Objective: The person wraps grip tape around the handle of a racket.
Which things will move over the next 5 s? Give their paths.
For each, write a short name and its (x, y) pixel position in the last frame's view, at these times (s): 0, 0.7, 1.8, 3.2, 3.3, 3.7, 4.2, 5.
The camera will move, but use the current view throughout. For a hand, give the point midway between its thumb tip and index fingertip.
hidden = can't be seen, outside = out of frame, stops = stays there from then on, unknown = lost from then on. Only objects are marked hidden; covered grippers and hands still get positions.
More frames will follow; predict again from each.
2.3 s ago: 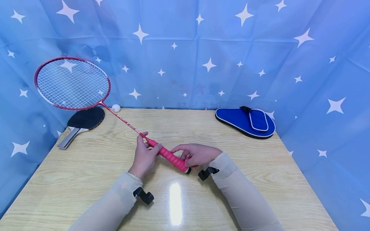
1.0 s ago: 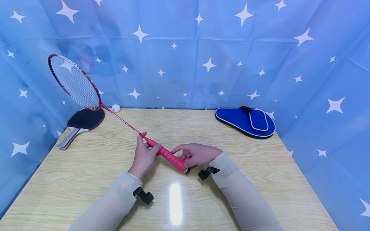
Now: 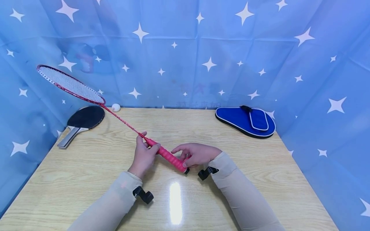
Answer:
red badminton racket: (113, 114) (112, 113) (112, 115) (106, 120) (106, 120) (108, 116) (106, 116) (105, 117)

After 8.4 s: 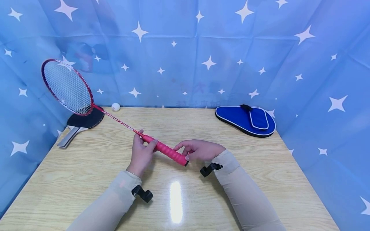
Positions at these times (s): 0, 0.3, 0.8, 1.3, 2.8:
right hand: (185, 155) (184, 155) (184, 156) (185, 156) (178, 149)

